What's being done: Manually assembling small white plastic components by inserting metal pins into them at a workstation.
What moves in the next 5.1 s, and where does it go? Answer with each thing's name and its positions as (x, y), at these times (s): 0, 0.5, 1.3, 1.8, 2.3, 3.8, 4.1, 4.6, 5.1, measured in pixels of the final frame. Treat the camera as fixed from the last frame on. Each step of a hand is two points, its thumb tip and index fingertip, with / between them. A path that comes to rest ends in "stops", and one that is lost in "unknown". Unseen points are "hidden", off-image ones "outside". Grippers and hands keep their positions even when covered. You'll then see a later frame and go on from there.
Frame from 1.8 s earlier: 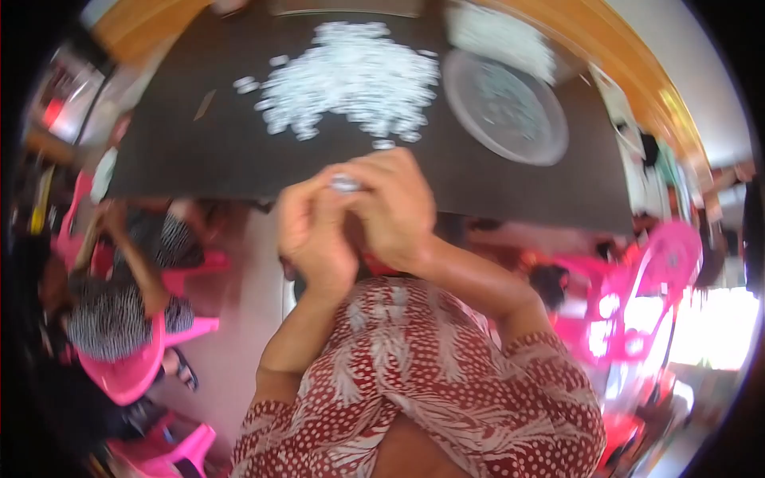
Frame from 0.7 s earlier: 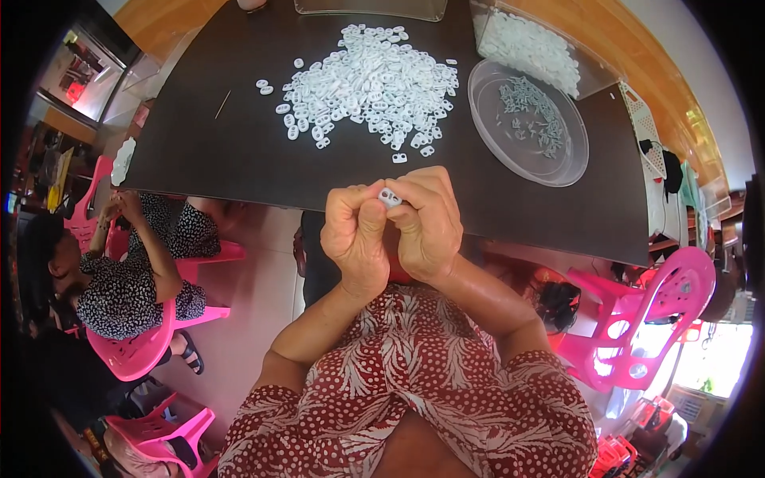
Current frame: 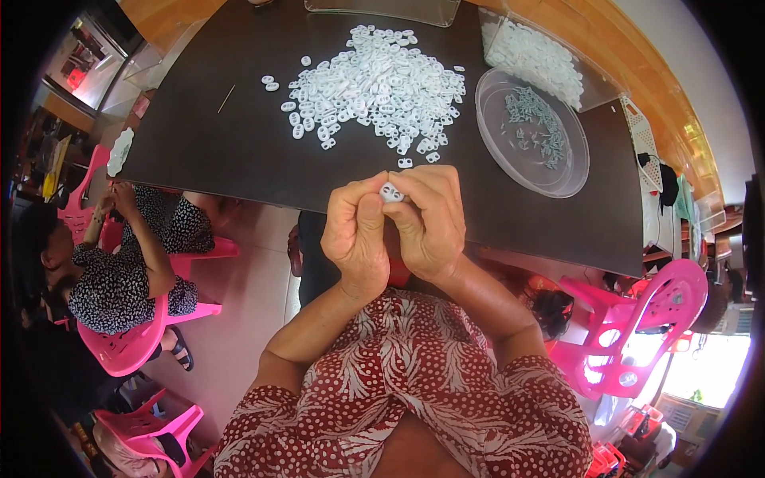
small white plastic insert: (405, 163) (405, 163) hidden hidden hidden (379, 207) (375, 207) (366, 197) (321, 184)
left hand: (372, 202)/(376, 184) (362, 192)/(364, 168) (391, 179)/(398, 172) (392, 186)/(395, 175) (387, 183)/(388, 178) (385, 212)/(384, 204) (378, 212)/(376, 203) (368, 203)/(371, 195) (324, 189)/(325, 178)
right hand: (386, 201)/(397, 177) (557, 56)/(563, 44) (527, 133)/(524, 129) (502, 139)/(506, 136) (503, 137)/(505, 136) (396, 211)/(395, 200) (389, 207)/(389, 197) (380, 198)/(381, 196) (343, 125)/(325, 120)

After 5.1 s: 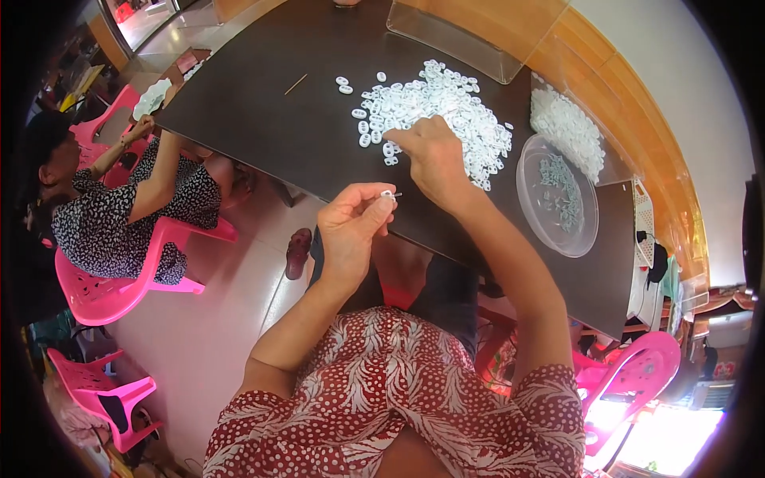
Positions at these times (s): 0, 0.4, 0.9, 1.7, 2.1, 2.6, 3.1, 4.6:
small white plastic insert: (387, 194) (382, 193) (376, 190) (395, 193) (419, 206) (424, 216) (422, 219) (435, 228)
white oval plastic shell: hidden hidden hidden (428, 178) (441, 199) (440, 206) (432, 209) (436, 220)
small metal pin: (398, 194) (393, 193) (387, 190) (407, 193) (430, 206) (432, 214) hidden hidden
left hand: (389, 199)/(390, 189) (383, 198)/(386, 189) (376, 195)/(379, 187) (396, 196)/(399, 188) (422, 210)/(422, 196) (430, 222)/(430, 206) (427, 223)/(423, 200) (427, 223)/(431, 208)
right hand: (412, 146)/(397, 137) (403, 153)/(398, 151) (401, 151)/(394, 150) (432, 180)/(422, 172) (449, 197)/(437, 190) (449, 208)/(442, 198) (441, 213)/(437, 204) (435, 237)/(444, 212)

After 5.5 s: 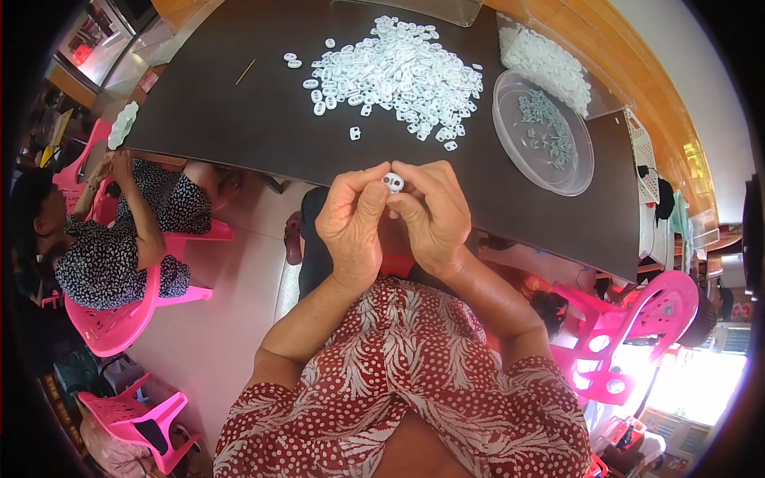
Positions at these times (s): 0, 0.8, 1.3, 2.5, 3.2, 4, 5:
small white plastic insert: (354, 133) (354, 133) (354, 133) (404, 159) (418, 159) (412, 168) (384, 167)
left hand: (380, 185)/(385, 169) (382, 189)/(389, 176) (335, 131)/(340, 117) (399, 160)/(398, 156) (414, 162)/(418, 151) (412, 175)/(412, 162) (388, 168)/(391, 165)
right hand: (390, 196)/(400, 168) (390, 191)/(400, 171) (566, 66)/(562, 56) (515, 126)/(517, 126) (443, 164)/(441, 154) (424, 172)/(423, 160) (398, 167)/(398, 160)

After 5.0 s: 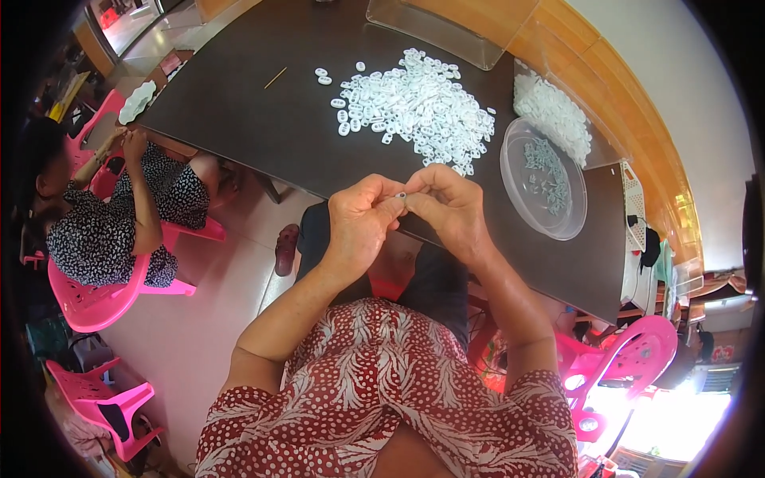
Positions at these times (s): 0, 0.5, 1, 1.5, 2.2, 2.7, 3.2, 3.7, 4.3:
small white plastic insert: (400, 195) (385, 170) (380, 169) (382, 171) (382, 172) (377, 168) (402, 174) (397, 175) (397, 181)
white oval plastic shell: hidden hidden hidden hidden (382, 137) (404, 145) (413, 165) (417, 169) (413, 171)
left hand: (402, 196)/(404, 194) (386, 174)/(389, 166) (382, 173)/(385, 164) (382, 174)/(385, 165) (381, 175)/(385, 164) (379, 171)/(383, 161) (400, 176)/(404, 166) (398, 178)/(400, 167) (396, 183)/(396, 176)
right hand: (411, 196)/(411, 190) (422, 142)/(413, 124) (427, 137)/(421, 129) (406, 142)/(407, 135) (386, 145)/(383, 134) (411, 147)/(405, 141) (416, 166)/(410, 156) (424, 169)/(418, 162) (422, 167)/(418, 167)

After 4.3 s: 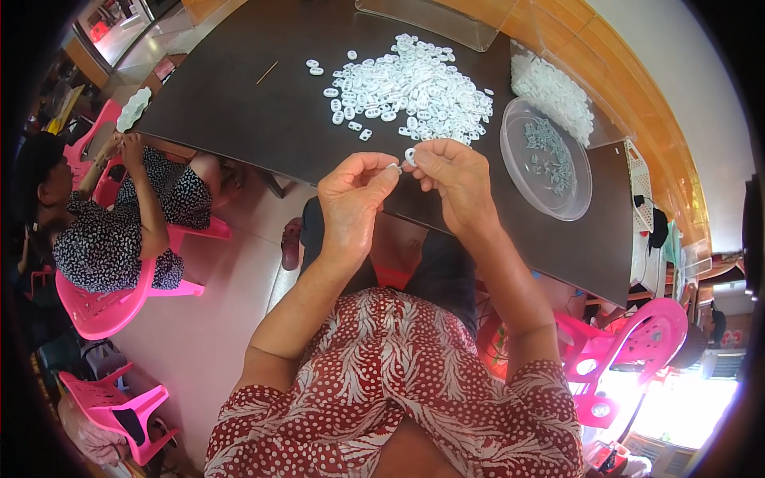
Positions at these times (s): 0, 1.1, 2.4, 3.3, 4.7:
small white plastic insert: (393, 167) (389, 170) (386, 173) (403, 182) hidden
white oval plastic shell: (410, 157) (405, 160) (394, 167) (402, 173) (407, 189)
left hand: (394, 169)/(392, 162) (392, 175)/(390, 167) (391, 177)/(389, 158) (394, 181)/(400, 156) (395, 195)/(401, 176)
right hand: (419, 152)/(415, 152) (413, 154)/(408, 158) (406, 165)/(400, 164) (408, 193)/(410, 166) (398, 196)/(417, 176)

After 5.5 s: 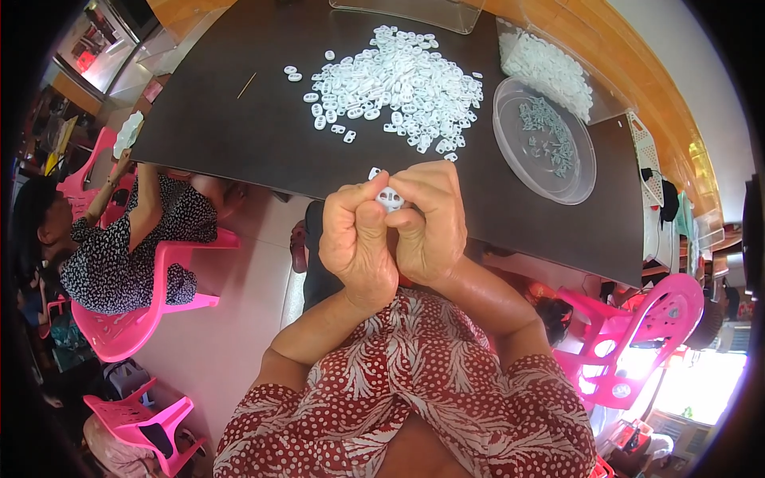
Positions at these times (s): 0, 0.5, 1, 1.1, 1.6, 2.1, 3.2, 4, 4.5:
white oval plastic shell: (390, 198) (397, 185) hidden hidden hidden hidden hidden hidden hidden
small white plastic insert: (374, 173) (374, 173) (374, 173) (374, 173) (388, 172) (401, 172) (416, 184) (412, 197) (417, 202)
left hand: (371, 206)/(378, 181) (380, 187)/(391, 172) (336, 165)/(334, 150) (338, 158)/(337, 147) (366, 179)/(370, 169) (381, 167)/(382, 168) (395, 180)/(399, 173) (399, 191)/(404, 182) (399, 191)/(404, 190)
right hand: (376, 209)/(395, 179) (382, 193)/(400, 171) (576, 38)/(576, 31) (598, 20)/(600, 17) (561, 97)/(557, 90) (539, 135)/(536, 131) (535, 139)/(533, 134) (523, 121)/(522, 119) (524, 128)/(523, 123)

